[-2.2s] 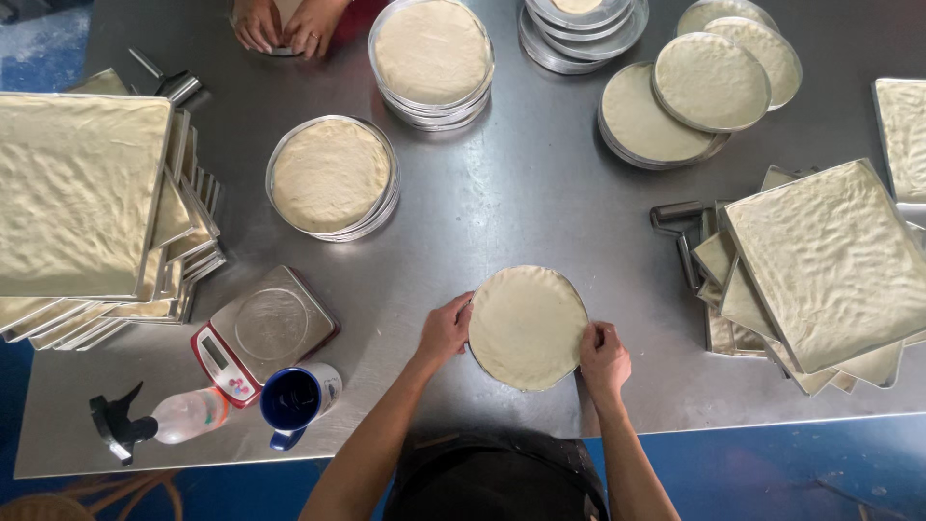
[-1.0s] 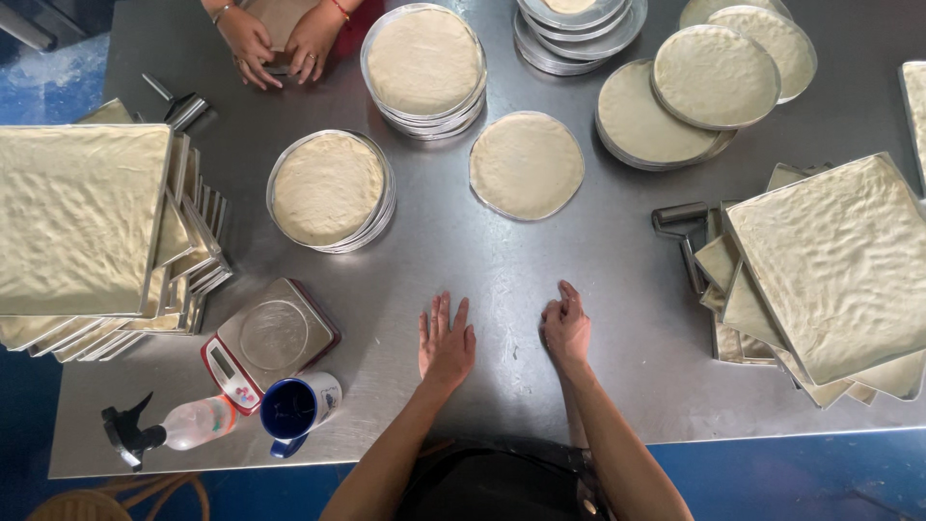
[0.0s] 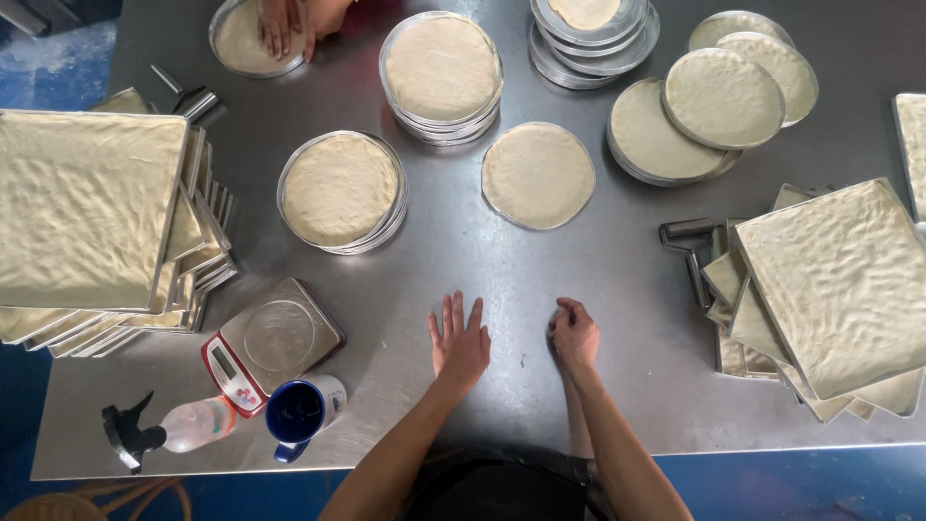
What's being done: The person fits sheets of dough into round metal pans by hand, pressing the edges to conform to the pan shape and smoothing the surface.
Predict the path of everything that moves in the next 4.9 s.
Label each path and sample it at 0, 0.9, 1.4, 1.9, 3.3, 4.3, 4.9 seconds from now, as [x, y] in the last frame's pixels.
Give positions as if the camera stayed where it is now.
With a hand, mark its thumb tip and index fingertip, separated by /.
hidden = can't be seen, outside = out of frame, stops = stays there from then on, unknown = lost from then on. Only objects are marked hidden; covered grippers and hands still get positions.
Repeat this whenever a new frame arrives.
round metal pan with dough: [340, 188] [340, 188] [340, 188] [312, 191] [462, 334] [463, 319] [469, 327]
left hand: [484, 329]/[477, 299] [515, 268]/[493, 243] [511, 246]/[487, 224] [503, 328]/[494, 299] [410, 321]/[421, 308] stops
right hand: [564, 308]/[558, 300] [432, 171]/[427, 175] [372, 155]/[379, 156] [360, 156]/[370, 155] [422, 318]/[433, 290] [420, 355]/[423, 321] [425, 314]/[433, 288]

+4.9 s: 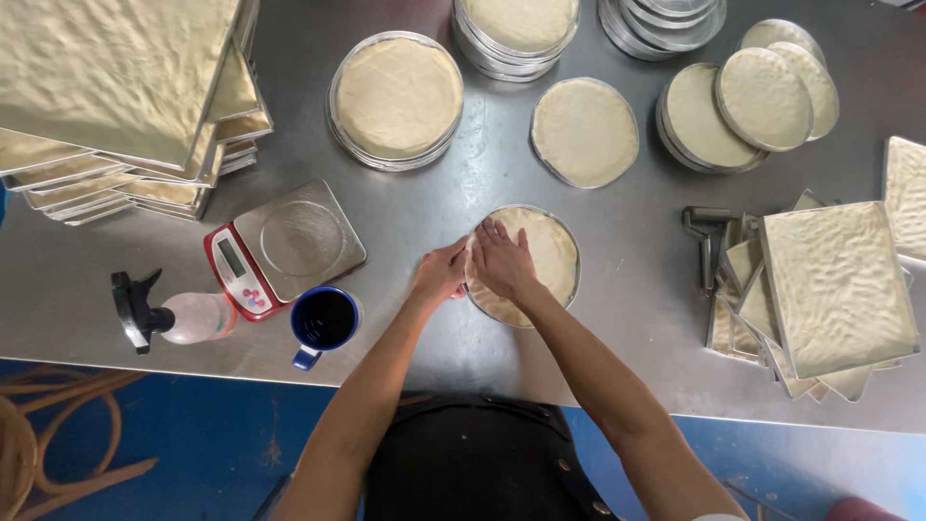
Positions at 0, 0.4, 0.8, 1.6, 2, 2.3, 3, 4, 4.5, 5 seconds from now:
round metal pan with dough: [521, 266] [518, 280] [518, 285] [520, 280] [517, 281] [518, 286] [525, 272] [523, 285] [521, 289] [520, 272]
left hand: [466, 253]/[468, 241] [466, 254]/[475, 247] [467, 257]/[470, 246] [464, 257]/[468, 246] [463, 262]/[469, 252] [470, 255]/[473, 256] [472, 256]/[474, 265] [472, 262]/[478, 256] [471, 263]/[476, 256] [464, 254]/[467, 245]
right hand: [477, 246]/[482, 224] [469, 291]/[468, 263] [471, 275]/[477, 246] [462, 294]/[465, 264] [472, 259]/[480, 236] [474, 287]/[472, 261] [485, 258]/[493, 237] [479, 271]/[483, 245] [482, 288]/[484, 255] [464, 282]/[467, 254]

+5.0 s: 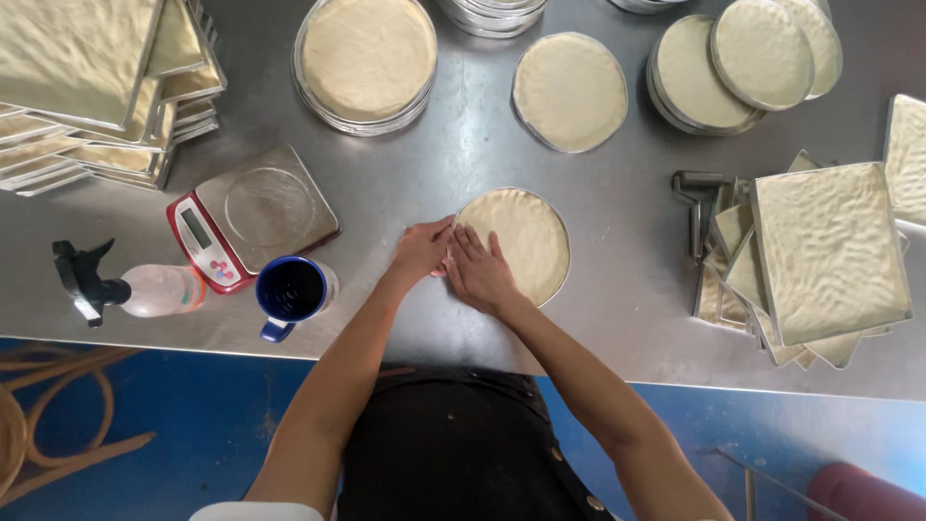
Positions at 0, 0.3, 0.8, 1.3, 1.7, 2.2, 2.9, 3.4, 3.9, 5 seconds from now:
round metal pan with dough: [509, 249] [510, 255] [510, 260] [500, 272] [500, 268] [501, 270] [495, 274] [490, 270] [493, 271] [489, 283]
left hand: [450, 231]/[454, 222] [449, 238]/[455, 226] [454, 239]/[460, 232] [447, 242]/[450, 236] [445, 243]/[451, 235] [446, 241]/[454, 233] [442, 240]/[448, 238] [441, 238]/[443, 234] [443, 241]/[449, 240] [435, 248]/[438, 241]
right hand: [450, 261]/[454, 231] [461, 243]/[468, 217] [454, 272]/[462, 240] [443, 284]/[450, 251] [447, 270]/[455, 242] [447, 278]/[455, 244] [448, 268]/[453, 240] [441, 279]/[445, 247] [462, 259]/[478, 232] [525, 229]/[529, 225]

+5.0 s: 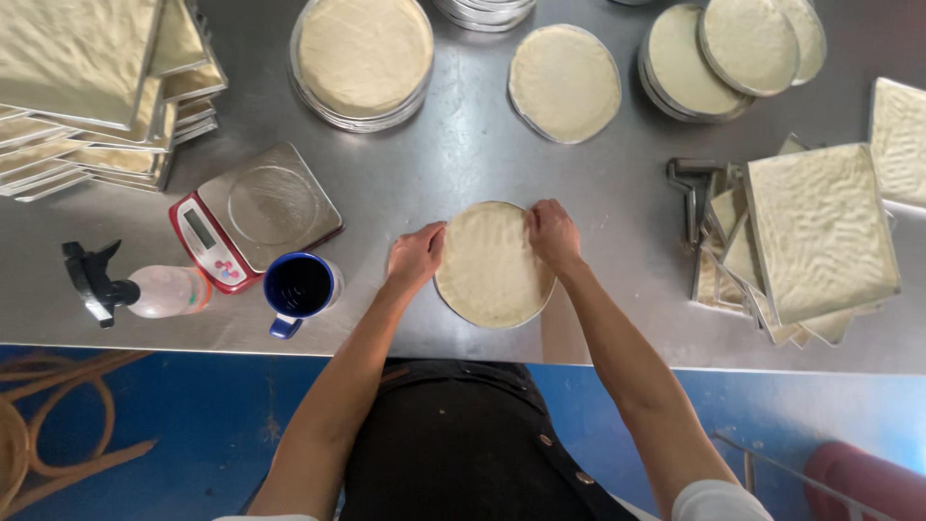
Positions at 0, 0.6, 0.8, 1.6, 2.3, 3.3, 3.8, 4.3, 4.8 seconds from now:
round metal pan with dough: [495, 265] [552, 136] [572, 102] [593, 106] stops
round metal pan with dough: [363, 54] [363, 54] [363, 54] [381, 34] [492, 235] [494, 232] [493, 230] [491, 235] [500, 234]
left hand: [441, 233]/[443, 225] [624, 331]/[639, 303] [473, 203]/[451, 164] [450, 220]/[437, 188] [434, 216]/[436, 204] [433, 214]/[440, 217] [430, 218]/[438, 208] [436, 218]/[441, 211] [440, 211]/[441, 214]
right hand: [528, 211]/[532, 207] [619, 134]/[625, 134] [597, 113]/[612, 97] [434, 27]/[440, 43] [446, 297]/[447, 262] [442, 244]/[442, 215] [447, 215]/[455, 189] [443, 253]/[445, 223] [446, 248]/[444, 222]

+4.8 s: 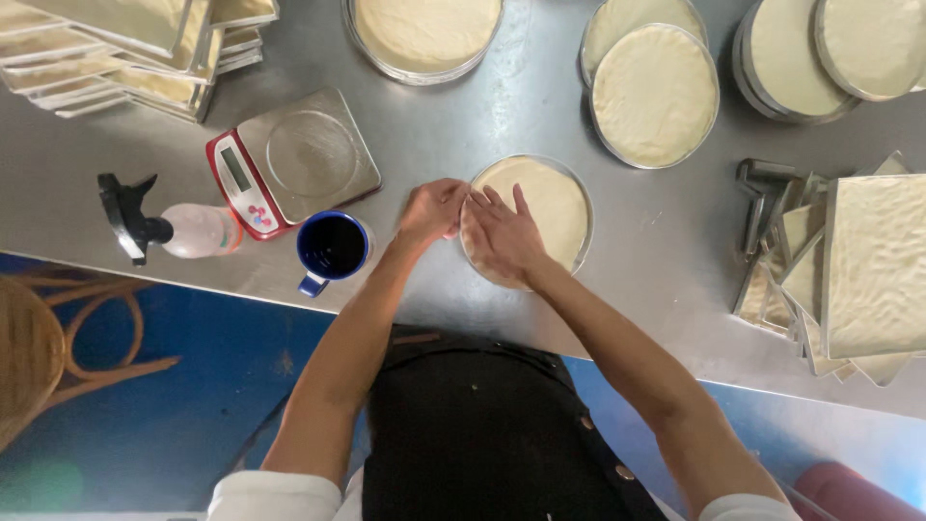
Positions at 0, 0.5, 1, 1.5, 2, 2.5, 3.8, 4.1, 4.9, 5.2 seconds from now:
round metal pan with dough: [527, 221] [528, 216] [526, 201] [522, 212] [521, 209] [522, 227] [523, 252] [659, 106] [672, 75] [672, 75]
round metal pan with dough: [425, 23] [425, 23] [425, 23] [425, 23] [425, 23] [425, 23] [425, 23] [425, 23] outside [490, 66]
left hand: [470, 190]/[469, 192] [466, 194]/[472, 196] [461, 186]/[467, 176] [460, 180]/[467, 185] [461, 185]/[469, 193] [469, 191]/[474, 185] [454, 224]/[456, 203] [450, 195]/[445, 175] [448, 199]/[447, 188] [411, 183]/[419, 184]
right hand: [471, 228]/[472, 200] [477, 197]/[487, 174] [468, 203]/[475, 175] [467, 211]/[468, 186] [475, 185]/[486, 159] [477, 202]/[490, 173] [567, 193]/[559, 201] [742, 92]/[726, 113] [488, 11]/[502, 17] [551, 111]/[554, 134]

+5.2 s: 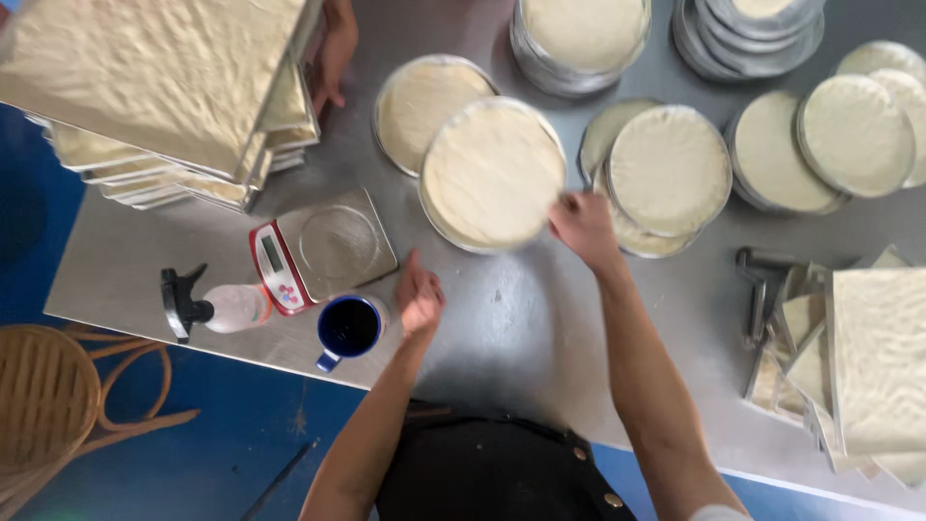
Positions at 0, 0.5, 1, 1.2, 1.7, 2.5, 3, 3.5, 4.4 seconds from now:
round metal pan with dough: [492, 172] [530, 282] [529, 286] [530, 289] [530, 303] [533, 295] [531, 295] [530, 312] [534, 313]
left hand: [422, 264]/[430, 263] [466, 284]/[467, 265] [463, 288]/[468, 272] [462, 289]/[470, 274] [470, 287]/[474, 273] [473, 290]/[482, 277] [476, 290]/[480, 274] [477, 288]/[477, 290] [479, 298]/[487, 280]
right hand: [552, 205]/[555, 223] [478, 346]/[487, 310] [466, 313]/[471, 277] [467, 299]/[478, 262] [470, 330]/[475, 294] [496, 285]/[507, 259] [480, 296]/[495, 266] [481, 332]/[487, 294] [502, 281]/[519, 256]

